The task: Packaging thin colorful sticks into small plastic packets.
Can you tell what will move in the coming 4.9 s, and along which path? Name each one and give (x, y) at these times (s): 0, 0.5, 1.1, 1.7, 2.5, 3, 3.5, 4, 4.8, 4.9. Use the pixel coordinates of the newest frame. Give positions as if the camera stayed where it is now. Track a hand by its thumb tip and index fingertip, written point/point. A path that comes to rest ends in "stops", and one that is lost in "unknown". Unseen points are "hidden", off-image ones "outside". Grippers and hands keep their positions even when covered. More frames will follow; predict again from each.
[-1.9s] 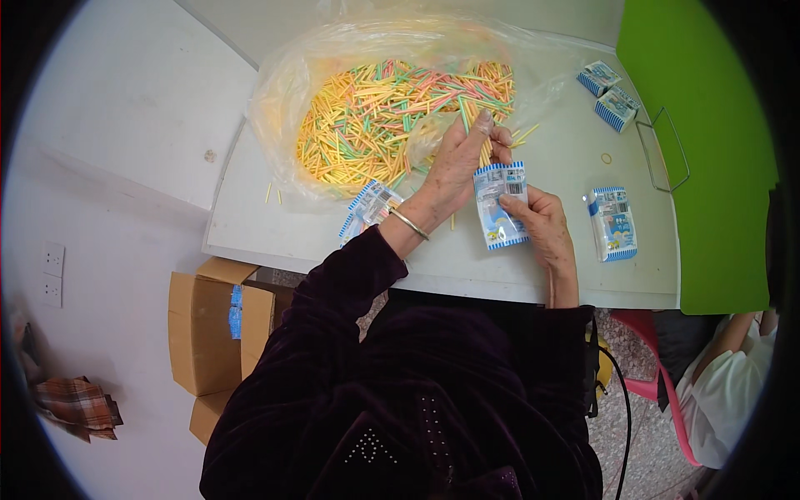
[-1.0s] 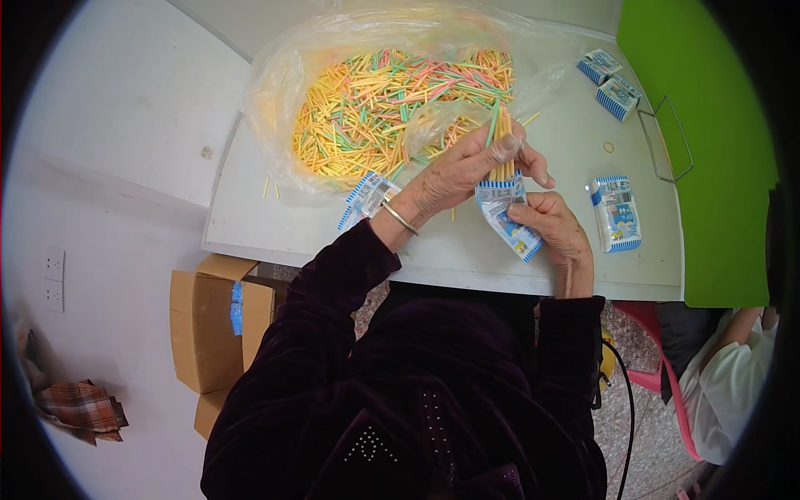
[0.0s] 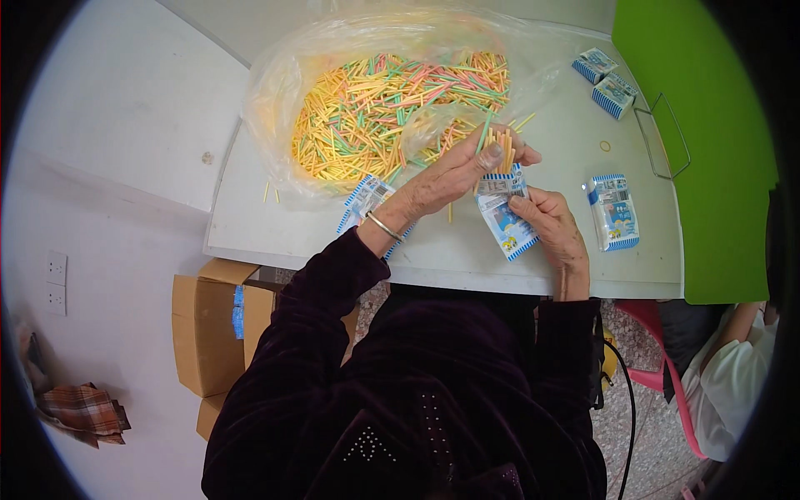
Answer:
blue and white plastic packet: (508, 212) (507, 200) (559, 173) (558, 179) (544, 185) (509, 206) (511, 194) (508, 196) (498, 209) (498, 209)
bunch of mostly yellow sticks: (500, 152) (502, 193) (556, 178) (555, 186) (542, 190) hidden hidden hidden hidden hidden
small bunch of green and pink sticks: hidden hidden hidden hidden (493, 139) (492, 159) (484, 174) (460, 126) (503, 153) (505, 154)
left hand: (504, 146)/(519, 146) (515, 157)/(518, 151) (455, 194)/(455, 177) (446, 212)/(449, 207) (478, 156)/(486, 142) (486, 181)/(499, 156) (488, 193)/(499, 179) (475, 147)/(479, 117) (498, 172)/(511, 149) (497, 171)/(511, 145)
right hand: (512, 200)/(497, 202) (518, 179)/(500, 184) (586, 164)/(563, 153) (585, 170)/(567, 159) (573, 172)/(549, 166) (508, 200)/(510, 197) (507, 197)/(509, 191) (518, 200)/(512, 202) (509, 214)/(503, 213) (510, 213)/(503, 212)

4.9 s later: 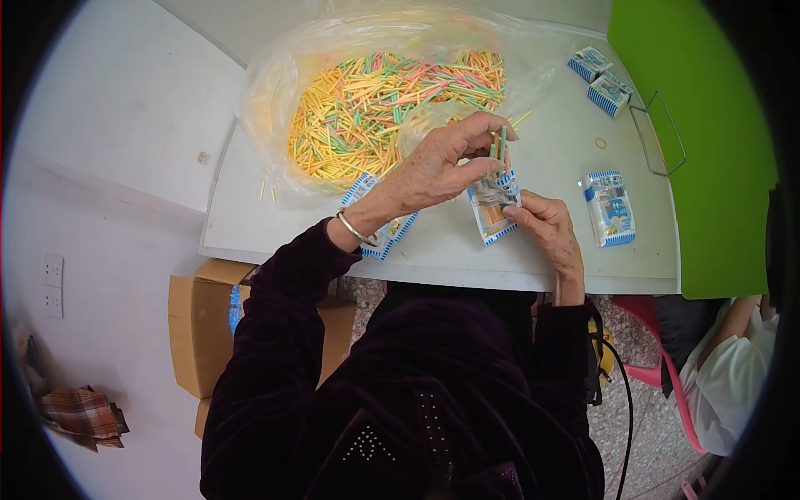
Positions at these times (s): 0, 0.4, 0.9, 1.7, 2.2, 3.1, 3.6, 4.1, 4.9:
blue and white plastic packet: (495, 206) (495, 203) (502, 201) (501, 201) (504, 204) (508, 168) (509, 175) (508, 184) (411, 192)
small bunch of green and pink sticks: (501, 151) (496, 149) (492, 168) (502, 164) hidden hidden hidden hidden hidden
left hand: (494, 168)/(507, 142) (491, 150)/(500, 128) (482, 153)/(485, 150) (498, 151)/(501, 144) (497, 162)/(497, 159) (496, 173)/(505, 159) (505, 175)/(510, 160) (505, 174)/(505, 147) (413, 186)/(412, 162)
right hand: (507, 210)/(499, 209) (510, 203)/(498, 201) (518, 199)/(502, 198) (515, 202)/(497, 191) (516, 202)/(498, 190) (523, 183)/(511, 166) (506, 192)/(497, 182) (503, 199)/(495, 188) (550, 183)/(569, 160)

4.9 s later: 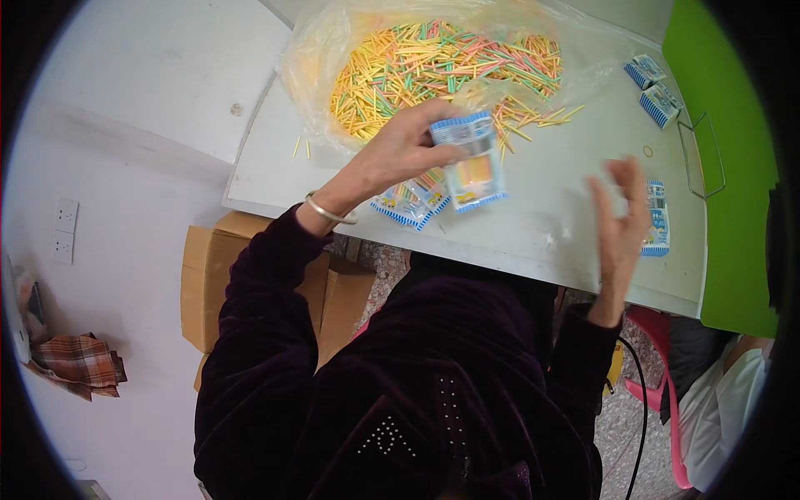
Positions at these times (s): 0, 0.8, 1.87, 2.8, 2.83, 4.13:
blue and white plastic packet: (471, 162) (448, 185) stops
blue and white plastic packet: (655, 219) (663, 215) (539, 170) (540, 185) (538, 186) (523, 181)
left hand: (466, 159)/(466, 134) (481, 166)/(480, 127) (539, 145)/(530, 145) (534, 163)/(532, 159) (532, 163)/(531, 159) (523, 80)/(530, 71)
right hand: (601, 182)/(622, 163) (671, 213)/(676, 215) (558, 171)/(549, 176) (550, 184)/(548, 190) (549, 184)/(548, 192) (536, 186)/(545, 199)

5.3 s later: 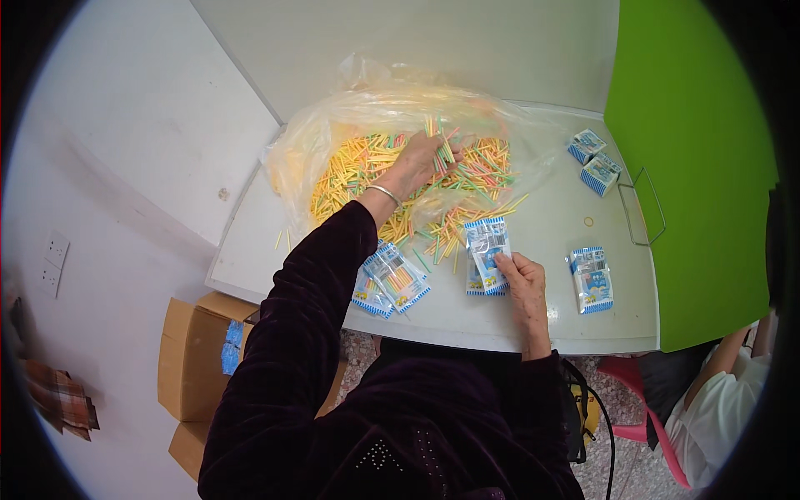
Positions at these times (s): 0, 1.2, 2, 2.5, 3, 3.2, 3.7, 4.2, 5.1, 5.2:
blue and white plastic packet: (490, 254) (510, 189) (539, 205) (544, 195) (481, 221) (473, 224) (468, 240) (467, 246) (463, 259) (467, 257)
bunch of colorful sticks: (440, 146) (490, 223) (502, 209) (478, 196) (393, 164) (391, 159) (432, 170) (437, 178) (439, 186) (438, 187)
left hand: (444, 140)/(450, 142) (498, 201)/(508, 199) (524, 216)/(517, 199) (488, 189)/(495, 188) (397, 153)/(404, 158) (396, 152)/(403, 160) (438, 150)/(459, 179) (443, 159)/(468, 186) (448, 174)/(471, 196) (448, 177)/(471, 198)
right hand: (499, 256)/(492, 270) (518, 193)/(509, 190) (544, 209)/(529, 196) (547, 206)/(545, 195) (490, 225)/(481, 224) (485, 230)/(477, 234) (480, 243)/(471, 249) (477, 246)/(470, 251) (473, 262)/(470, 270) (475, 261)/(472, 269)

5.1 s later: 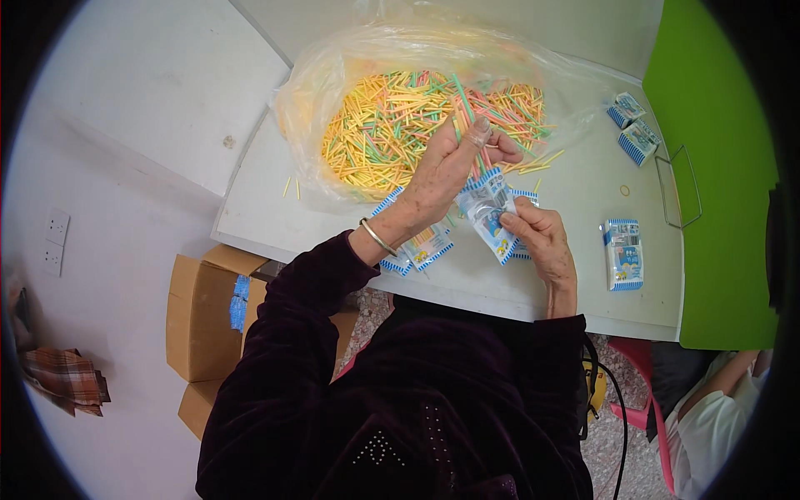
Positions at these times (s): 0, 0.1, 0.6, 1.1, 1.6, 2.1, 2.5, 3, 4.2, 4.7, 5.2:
blue and white plastic packet: (491, 215) (496, 213) (497, 213) (495, 211) (499, 198) (509, 209) (511, 217) (429, 235) stops
blue and white plastic packet: (525, 206) (525, 206) (525, 206) (525, 206) (525, 206) (525, 206) (525, 206) (525, 206) (516, 223) (507, 221) (514, 222)
bunch of colorful sticks: (472, 131) (471, 132) (459, 147) (470, 157) (499, 209) (509, 217) (510, 224) (431, 242) stops
left hand: (484, 117)/(508, 146) (485, 121)/(507, 148) (478, 143)/(500, 161) (488, 158)/(502, 152) (503, 188)/(504, 154) (513, 198)/(518, 172) (513, 208)/(523, 184) (457, 218)/(463, 189) (503, 206)/(504, 199) (505, 123)/(504, 110) (501, 127)/(505, 120)
right hand: (503, 220)/(498, 228) (505, 218)/(501, 226) (501, 213)/(495, 212) (505, 212)/(496, 213) (516, 203)/(499, 198) (503, 223)/(496, 217) (503, 235)/(502, 229) (520, 227)/(543, 224) (521, 219)/(521, 220) (516, 222)/(526, 235) (512, 225)/(521, 230)

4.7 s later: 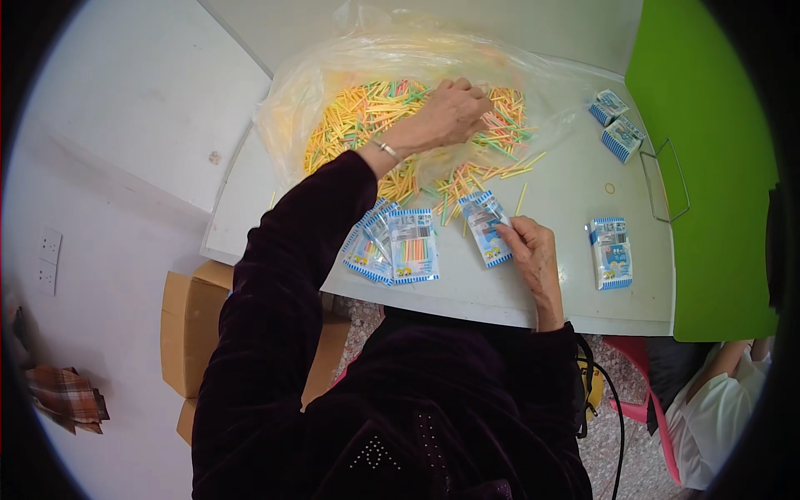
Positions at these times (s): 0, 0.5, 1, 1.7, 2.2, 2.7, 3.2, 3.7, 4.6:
blue and white plastic packet: (488, 229) (495, 230) (498, 229) (463, 213) (447, 210) (454, 201) (505, 162) (512, 160) (415, 209)
bunch of colorful sticks: hidden hidden (481, 95) (382, 111) (373, 104) (357, 104) (462, 167) (467, 167) (404, 128)
left hand: (488, 128)/(486, 116) (485, 132)/(488, 125) (486, 105)/(480, 100) (384, 101)/(390, 102) (384, 107)/(384, 110) (366, 94)/(376, 100) (473, 150)/(478, 149) (480, 158)/(481, 151) (404, 104)/(413, 100)
right hand: (501, 228)/(512, 240) (497, 230)/(507, 235) (499, 226)/(507, 236) (493, 208)/(486, 215) (484, 206)/(475, 211) (488, 197)/(478, 194) (512, 166)/(497, 154) (513, 165)/(497, 152) (458, 202)/(450, 202)

